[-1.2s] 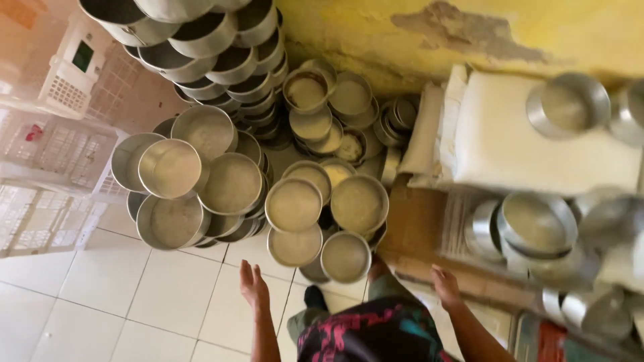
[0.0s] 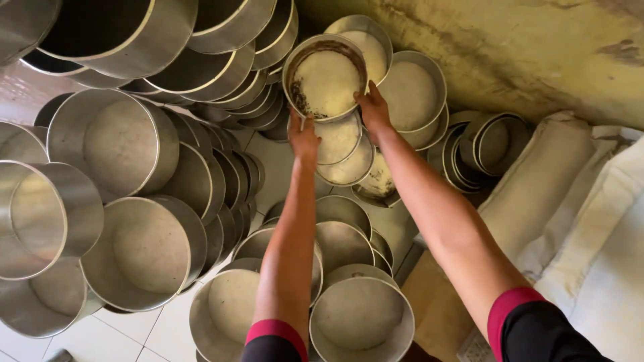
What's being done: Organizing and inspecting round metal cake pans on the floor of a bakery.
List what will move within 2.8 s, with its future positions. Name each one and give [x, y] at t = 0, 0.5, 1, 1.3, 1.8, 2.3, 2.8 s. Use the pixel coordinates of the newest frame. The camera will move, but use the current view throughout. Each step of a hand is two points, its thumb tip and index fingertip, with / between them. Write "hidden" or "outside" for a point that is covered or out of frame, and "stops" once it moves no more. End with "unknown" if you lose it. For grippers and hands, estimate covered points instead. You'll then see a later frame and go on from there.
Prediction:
round metal cake pan with burnt residue: [325, 77] [330, 92] [354, 200] [373, 265] [376, 251] [364, 258] [360, 253]
left hand: [308, 114]/[287, 106] [311, 128]/[292, 112] [324, 208]/[305, 171] [333, 239]/[322, 199] [340, 226]/[335, 198] [330, 225]/[321, 222] [319, 230]/[313, 221]
right hand: [356, 90]/[372, 79] [367, 108]/[382, 92] [407, 199]/[421, 170] [417, 248]/[432, 219] [410, 247]/[428, 230] [398, 255]/[416, 234] [393, 255]/[410, 237]

